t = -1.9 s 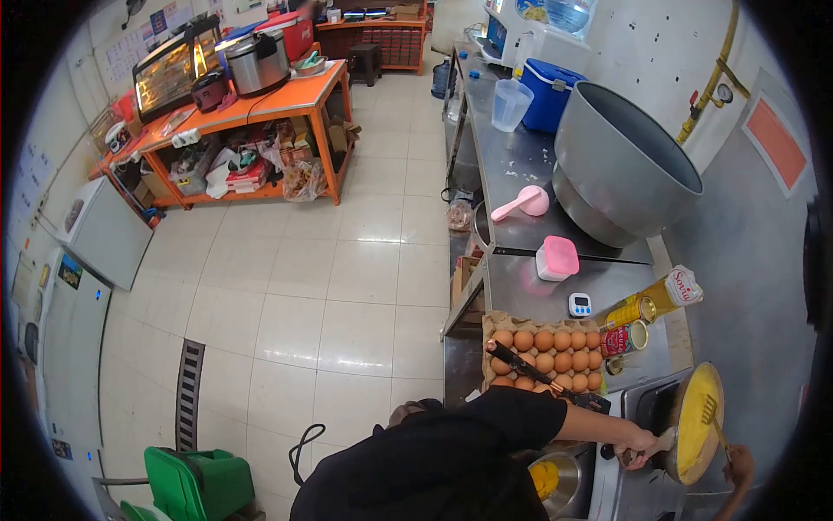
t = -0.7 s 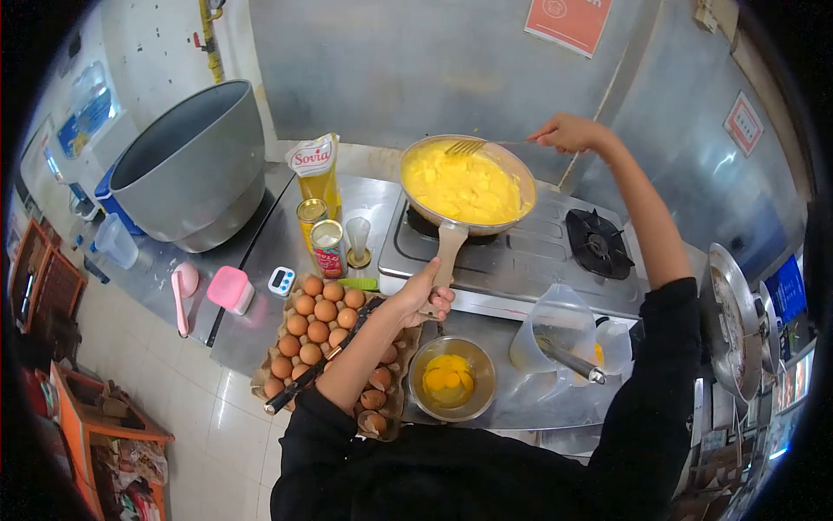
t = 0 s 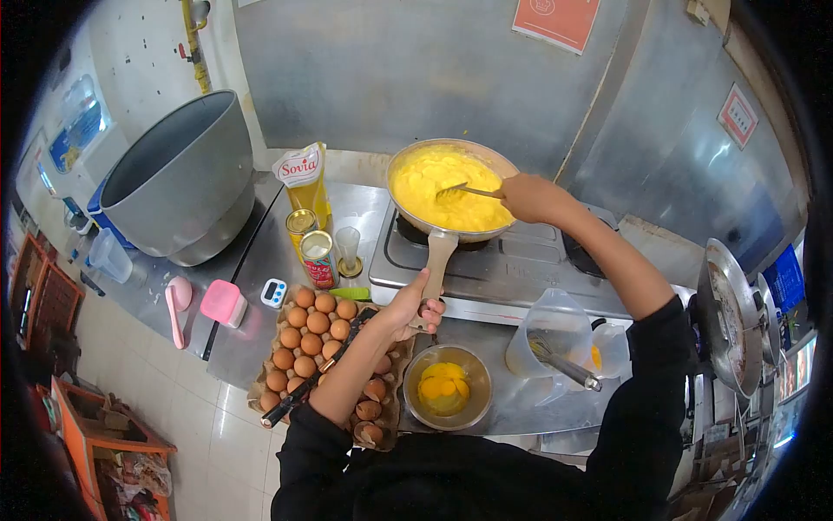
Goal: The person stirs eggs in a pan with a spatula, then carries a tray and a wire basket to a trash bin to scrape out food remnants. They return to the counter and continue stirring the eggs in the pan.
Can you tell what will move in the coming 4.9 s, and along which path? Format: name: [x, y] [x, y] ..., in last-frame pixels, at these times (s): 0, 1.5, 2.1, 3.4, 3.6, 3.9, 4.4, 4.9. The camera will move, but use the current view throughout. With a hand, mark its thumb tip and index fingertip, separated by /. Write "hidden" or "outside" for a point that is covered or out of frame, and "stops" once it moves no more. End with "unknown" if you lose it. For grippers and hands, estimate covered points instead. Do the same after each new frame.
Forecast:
metal slotted spatula: [469, 190] [476, 165] [524, 192] [517, 212] [481, 209] [446, 181] [471, 213] [491, 193]
right hand: [513, 204]/[509, 200] [520, 186]/[520, 185] [579, 151]/[569, 158] [569, 203]/[567, 201] [534, 211]/[529, 208] [484, 193]/[484, 194] [519, 212]/[516, 215] [529, 195]/[530, 197]

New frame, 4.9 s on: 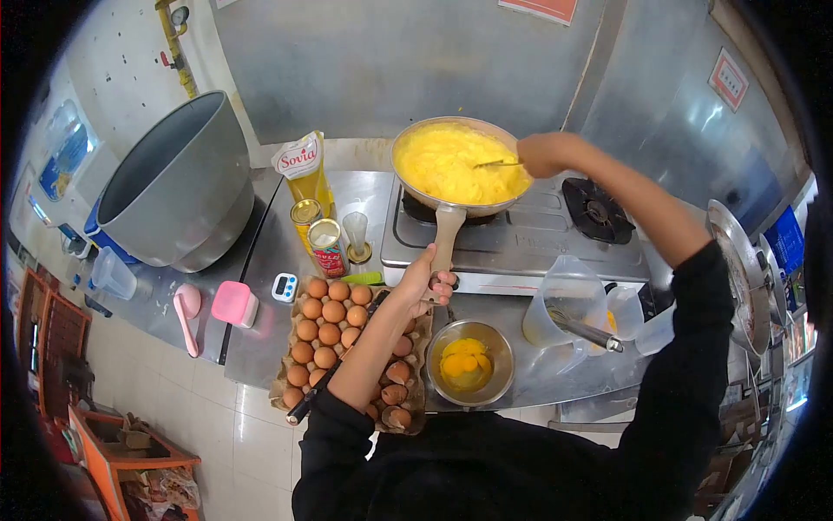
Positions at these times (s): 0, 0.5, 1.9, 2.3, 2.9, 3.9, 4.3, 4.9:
metal slotted spatula: [497, 164] [453, 154] [454, 160] [481, 184] [510, 167] [492, 161] [485, 145] [536, 162]
right hand: [535, 163]/[536, 165] [488, 173]/[488, 172] [490, 167]/[490, 167] [535, 173]/[527, 170] [533, 155]/[531, 151] [517, 170]/[517, 164] [513, 184]/[510, 181] [599, 129]/[591, 135]

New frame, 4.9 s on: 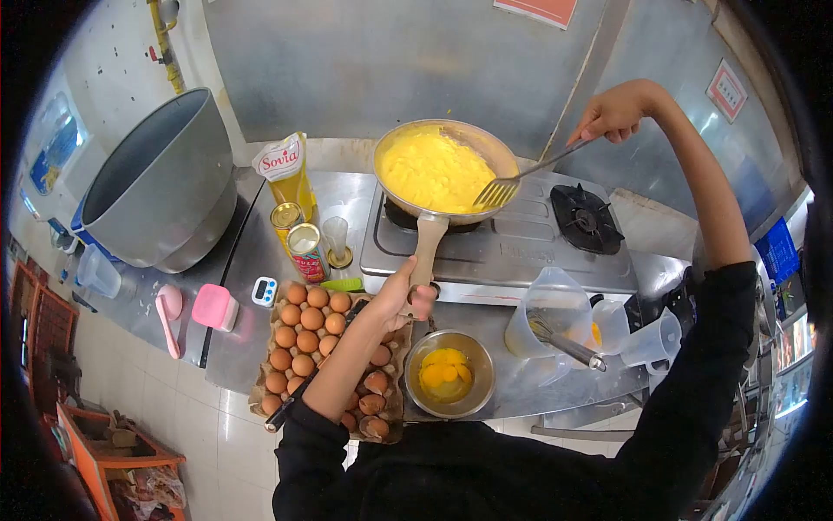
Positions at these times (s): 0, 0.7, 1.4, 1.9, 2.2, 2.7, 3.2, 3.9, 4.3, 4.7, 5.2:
metal slotted spatula: [523, 173] [419, 163] [455, 190] [419, 149] [461, 133] [505, 165] [490, 138] [440, 112] [508, 137] [502, 142] [495, 168]
beige frying pan: [445, 173] [447, 171] [448, 171] [453, 171] [452, 174] [450, 172] [451, 165] [454, 163] [448, 166] [438, 164] [432, 163]
right hand: [592, 141]/[583, 146] [450, 185]/[445, 189] [525, 188]/[510, 192] [437, 186]/[441, 188] [499, 132]/[505, 137] [532, 193]/[531, 188] [547, 155]/[530, 144] [480, 70]/[468, 77] [545, 88]/[530, 96] [526, 110]/[520, 114] [560, 123]/[547, 135]

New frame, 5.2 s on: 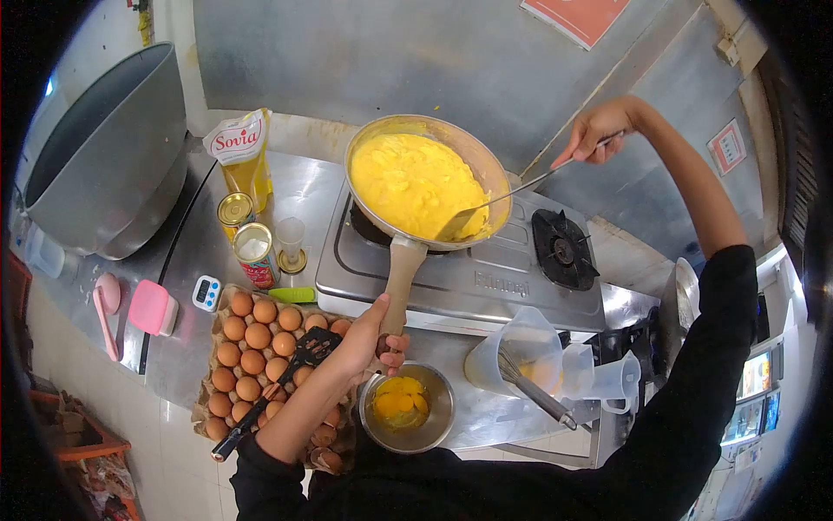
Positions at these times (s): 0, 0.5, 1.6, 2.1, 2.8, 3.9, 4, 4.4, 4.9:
metal slotted spatula: [497, 199] [435, 168] [447, 191] [503, 224] [488, 231] [469, 184] [487, 201] [422, 208] [475, 232]
beige frying pan: [427, 184] [438, 185] [447, 188] [449, 200] [444, 208] stops
right hand: [588, 167]/[565, 173] [514, 174]/[494, 171] [503, 212]/[490, 202] [558, 239]/[552, 238] [538, 249]/[539, 245] [486, 220]/[483, 215] [521, 224]/[518, 223] [465, 231]/[458, 222] [532, 237]/[533, 234]

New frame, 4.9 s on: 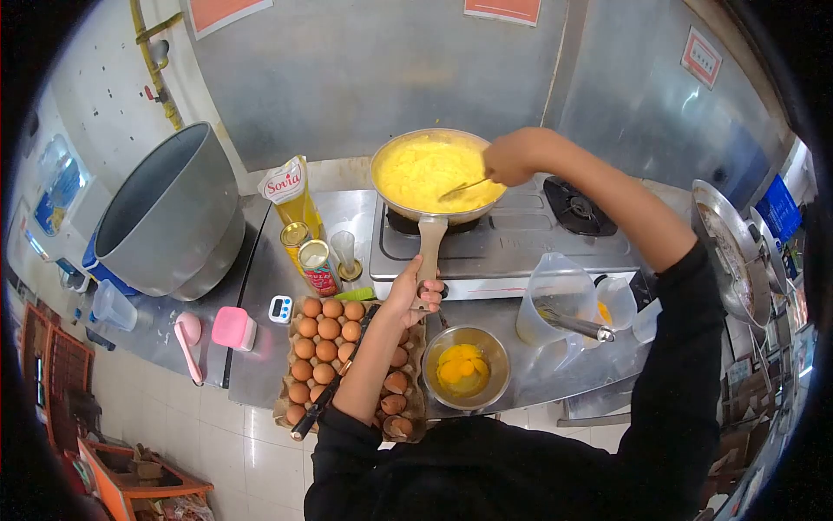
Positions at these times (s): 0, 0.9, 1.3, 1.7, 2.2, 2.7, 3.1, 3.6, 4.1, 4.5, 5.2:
metal slotted spatula: [463, 188] [416, 172] [453, 190] [459, 164] [406, 172] [441, 182] [458, 162] [415, 173] [434, 183] [461, 158] [446, 167]
right hand: [505, 177]/[509, 177] [441, 184]/[441, 182] [495, 186]/[498, 188] [483, 176]/[485, 176] [429, 176]/[432, 174] [478, 162]/[483, 163] [481, 176]/[484, 174] [443, 176]/[445, 176] [473, 168]/[479, 171] [492, 143]/[497, 142] [484, 161]/[481, 158]

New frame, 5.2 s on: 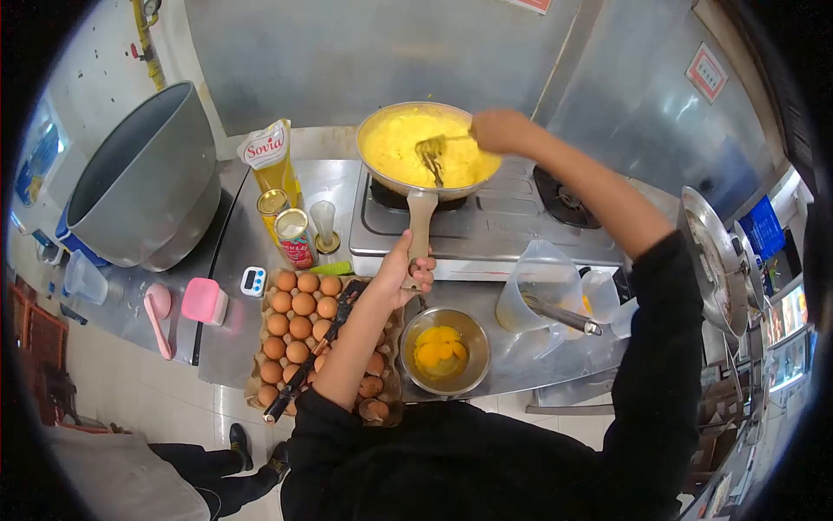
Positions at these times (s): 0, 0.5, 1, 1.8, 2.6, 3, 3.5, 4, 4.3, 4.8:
metal slotted spatula: [442, 141] [482, 146] [453, 116] [452, 132] [481, 168] [450, 127] [514, 135] [434, 148] [415, 132] [469, 137]
beige frying pan: [428, 152] [423, 148] [417, 151] [412, 154] [423, 152] [427, 149] [437, 143] [438, 142] [440, 142] [445, 144]
right hand: [484, 139]/[480, 135] [516, 110]/[512, 113] [473, 88]/[476, 83] [475, 176]/[468, 172] [506, 171]/[507, 169] [480, 159]/[482, 157] [572, 106]/[565, 109] [502, 145]/[488, 153] [463, 153]/[461, 154] [544, 129]/[529, 136]

